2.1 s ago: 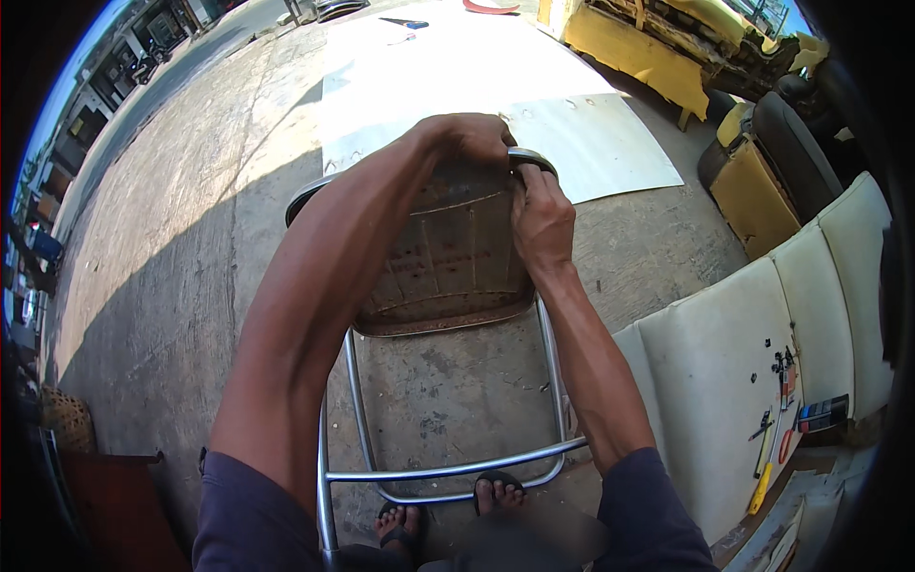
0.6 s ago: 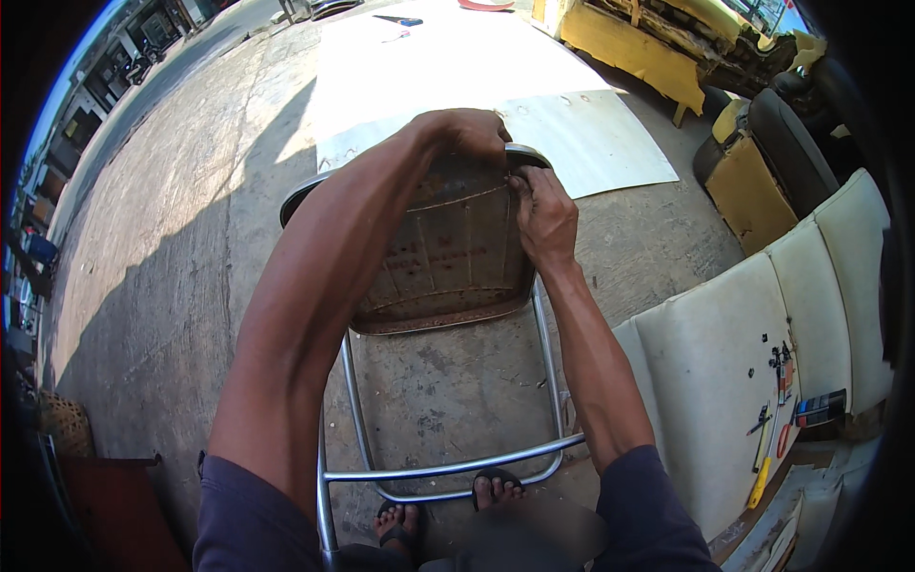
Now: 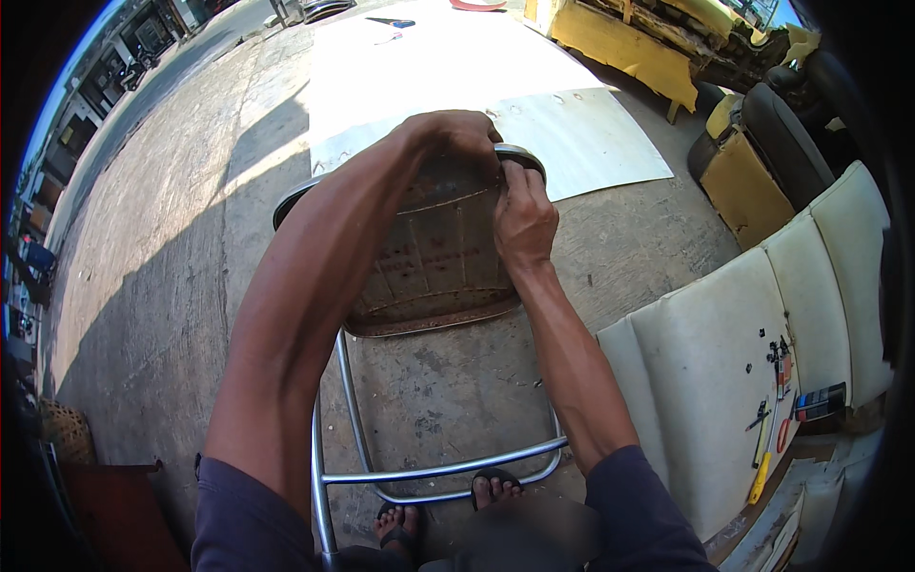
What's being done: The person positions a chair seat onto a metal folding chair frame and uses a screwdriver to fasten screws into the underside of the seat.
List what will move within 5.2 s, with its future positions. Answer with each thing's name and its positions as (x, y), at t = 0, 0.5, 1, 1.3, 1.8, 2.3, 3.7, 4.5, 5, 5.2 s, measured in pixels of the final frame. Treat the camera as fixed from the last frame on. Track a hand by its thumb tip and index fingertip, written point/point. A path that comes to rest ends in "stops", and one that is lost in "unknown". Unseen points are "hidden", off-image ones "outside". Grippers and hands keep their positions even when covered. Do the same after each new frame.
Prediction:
metal folding chair: (429, 265) (428, 266) (428, 266) (430, 266) (431, 265) (429, 263) (425, 262) (408, 261) (411, 289) (446, 265)
yellow-handled screwdriver: (762, 469) (762, 469) (762, 469) (762, 469) (762, 469) (762, 469) (762, 469) (762, 469) (762, 469) (792, 423)
right hand: (507, 180)/(508, 165) (508, 183)/(512, 168) (506, 181)/(509, 167) (511, 177)/(512, 168) (511, 179)/(512, 172) (504, 186)/(506, 183) (498, 175)/(499, 177) (497, 176)/(488, 174) (528, 219)/(520, 222) (792, 427)/(804, 420)

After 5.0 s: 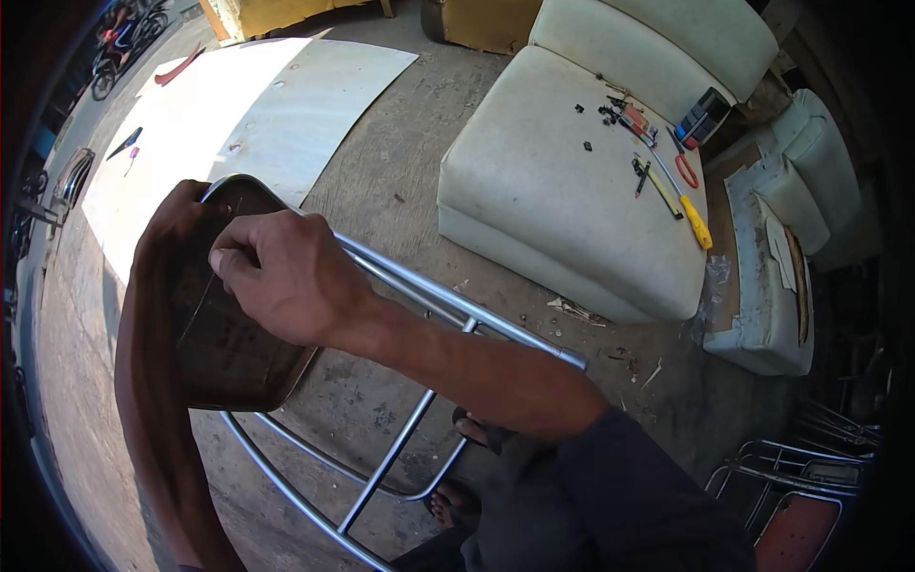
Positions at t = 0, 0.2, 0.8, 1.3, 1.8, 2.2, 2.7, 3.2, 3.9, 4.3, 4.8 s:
metal folding chair: (250, 350) (255, 308) (266, 302) (260, 309) (260, 307) (261, 307) (263, 304) (294, 279) (302, 281) (302, 280) (293, 285)
yellow-handled screwdriver: (692, 214) (683, 157) (343, 214) (284, 224) (301, 204) (264, 218) (272, 242) (301, 217) (269, 217) (273, 217) (262, 217)
left hand: (227, 212)/(225, 206) (214, 205)/(212, 192) (222, 200)/(224, 188) (226, 200)/(221, 190) (222, 201)/(220, 189) (226, 200)/(223, 189) (218, 203)/(223, 187) (247, 174)/(252, 167) (233, 173)/(243, 173) (235, 175)/(244, 175) (224, 181)/(233, 182)
right hand: (241, 232)/(248, 235) (686, 160)/(695, 146) (371, 241)/(346, 213) (304, 246)/(288, 222) (307, 189)/(316, 188) (283, 223)/(279, 208) (274, 264)/(284, 241) (312, 241)/(321, 206) (279, 212)/(288, 174) (291, 220)/(296, 192) (281, 214)/(283, 188)

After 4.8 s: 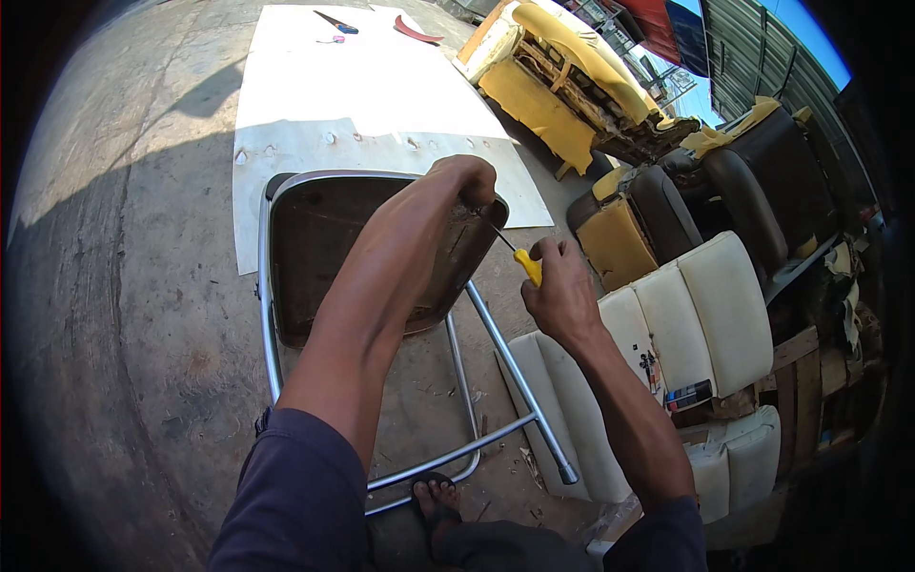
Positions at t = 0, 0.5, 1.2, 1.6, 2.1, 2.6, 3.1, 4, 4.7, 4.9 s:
metal folding chair: (426, 296) (428, 295) (434, 299) (431, 296) (431, 293) (429, 291) (429, 290) (430, 292) (440, 293) (362, 272)
right hand: (531, 272)/(539, 261) (518, 272)/(527, 273) (534, 281)/(537, 269) (529, 279)/(534, 261) (532, 269)/(534, 254) (519, 268)/(518, 260) (512, 276)/(524, 258) (522, 269)/(534, 243) (528, 288)/(520, 257) (522, 267)/(520, 253)

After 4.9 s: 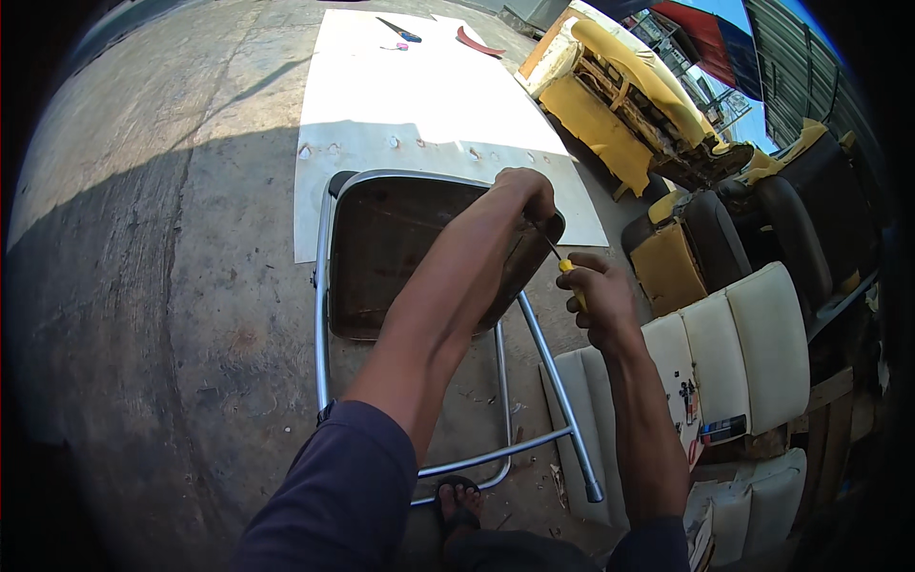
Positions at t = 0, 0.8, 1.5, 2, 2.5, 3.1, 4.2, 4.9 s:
metal folding chair: (415, 272) (474, 295) (466, 292) (471, 292) (462, 294) (450, 286) stops
yellow-handled screwdriver: (566, 267) (564, 277) (568, 259) (563, 295) (561, 258) (580, 276) (555, 263) (558, 285)
left hand: (533, 216)/(528, 216) (527, 211)/(523, 211) (522, 207)/(517, 206) (523, 209)/(520, 207) (518, 207)/(513, 204) (514, 203)/(506, 199) (514, 202)/(502, 197) (525, 207)/(512, 197)
right hand: (571, 278)/(570, 265) (563, 291)/(568, 277) (575, 285)/(575, 257) (561, 278)/(545, 280) (572, 293)/(579, 272) (577, 294)/(579, 266) (562, 284)/(561, 259) (563, 281)/(550, 276)

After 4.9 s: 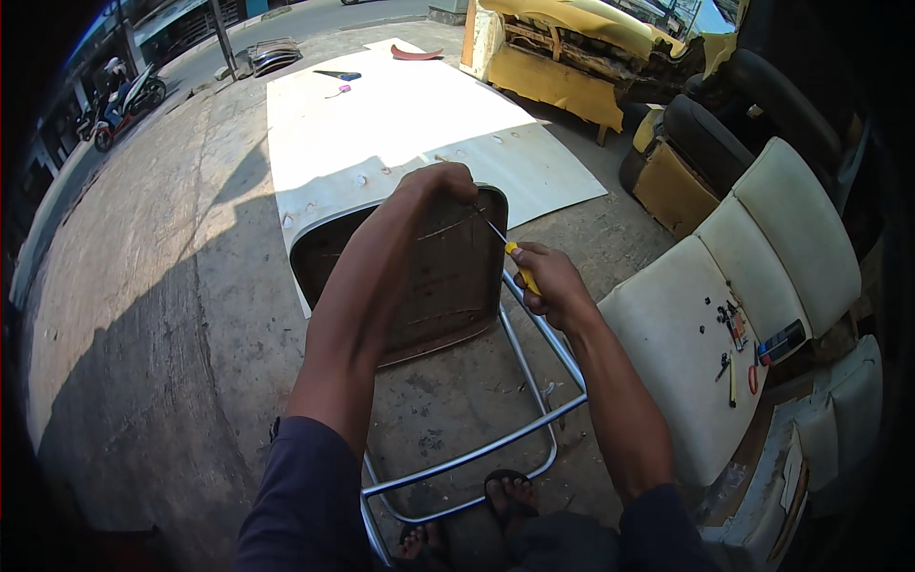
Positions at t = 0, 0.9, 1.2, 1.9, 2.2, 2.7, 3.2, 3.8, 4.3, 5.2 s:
metal folding chair: (426, 290) (402, 293) (405, 292) (405, 295) (401, 296) (395, 305) (268, 310) (222, 349) (189, 360) (217, 417)
yellow-handled screwdriver: (518, 259) (586, 369) (588, 370) (589, 369) (586, 370) (615, 347) (605, 271) (503, 297) (602, 424) (583, 453)
left hand: (470, 196)/(461, 191) (311, 256)/(334, 253) (308, 252)/(330, 247) (307, 250)/(331, 248) (307, 238)/(325, 239) (280, 268)/(293, 243) (100, 301)/(110, 268) unknown
right hand: (517, 254)/(510, 253) (573, 381)/(585, 379) (575, 379)/(587, 376) (575, 378)/(587, 376) (572, 382)/(579, 379) (600, 361)/(608, 366) (585, 284)/(590, 288) (486, 302)/(486, 305) (589, 421)/(589, 417) (578, 456)/(581, 446)

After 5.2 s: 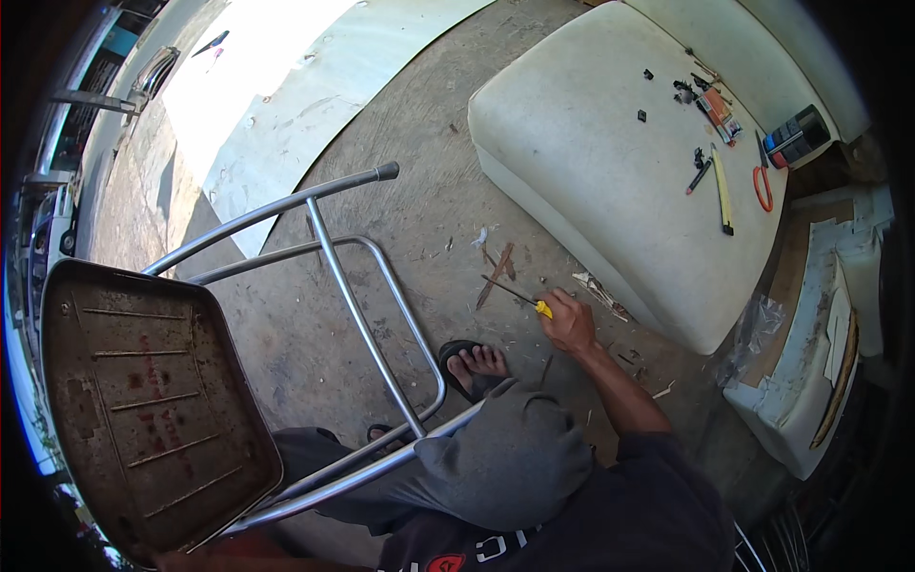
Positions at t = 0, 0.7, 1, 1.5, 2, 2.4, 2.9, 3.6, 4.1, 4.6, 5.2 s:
metal folding chair: (172, 400) (155, 450) (148, 452) (140, 449) (135, 430) (126, 423) (122, 430) (122, 425) (163, 441) (172, 449) (291, 316)
yellow-handled screwdriver: (543, 307) (589, 305) (561, 210) (164, 448) (152, 470) (148, 502) (153, 497) (145, 486) (264, 274) (151, 413) (225, 92)
small metal screw: hidden hidden hidden (277, 414) (245, 475) hidden hidden hidden hidden hidden (279, 385)
left hand: (131, 544)/(132, 542) (151, 536)/(140, 526) (147, 537)/(139, 527) (156, 535)/(141, 532) (159, 548)/(150, 550) (163, 548)/(149, 551) (167, 546)/(154, 551) (163, 527)/(148, 547) (207, 554)/(172, 555) outside (283, 394)/(271, 385)
right hand: (538, 313)/(537, 299) (580, 306)/(588, 293) (537, 222)/(531, 216) (174, 482)/(175, 463) (162, 502)/(157, 488) (156, 520)/(146, 505) (161, 514)/(143, 501) (154, 504)/(136, 485) (242, 304)/(261, 290) (113, 448)/(156, 339) (275, 181)/(294, 180)

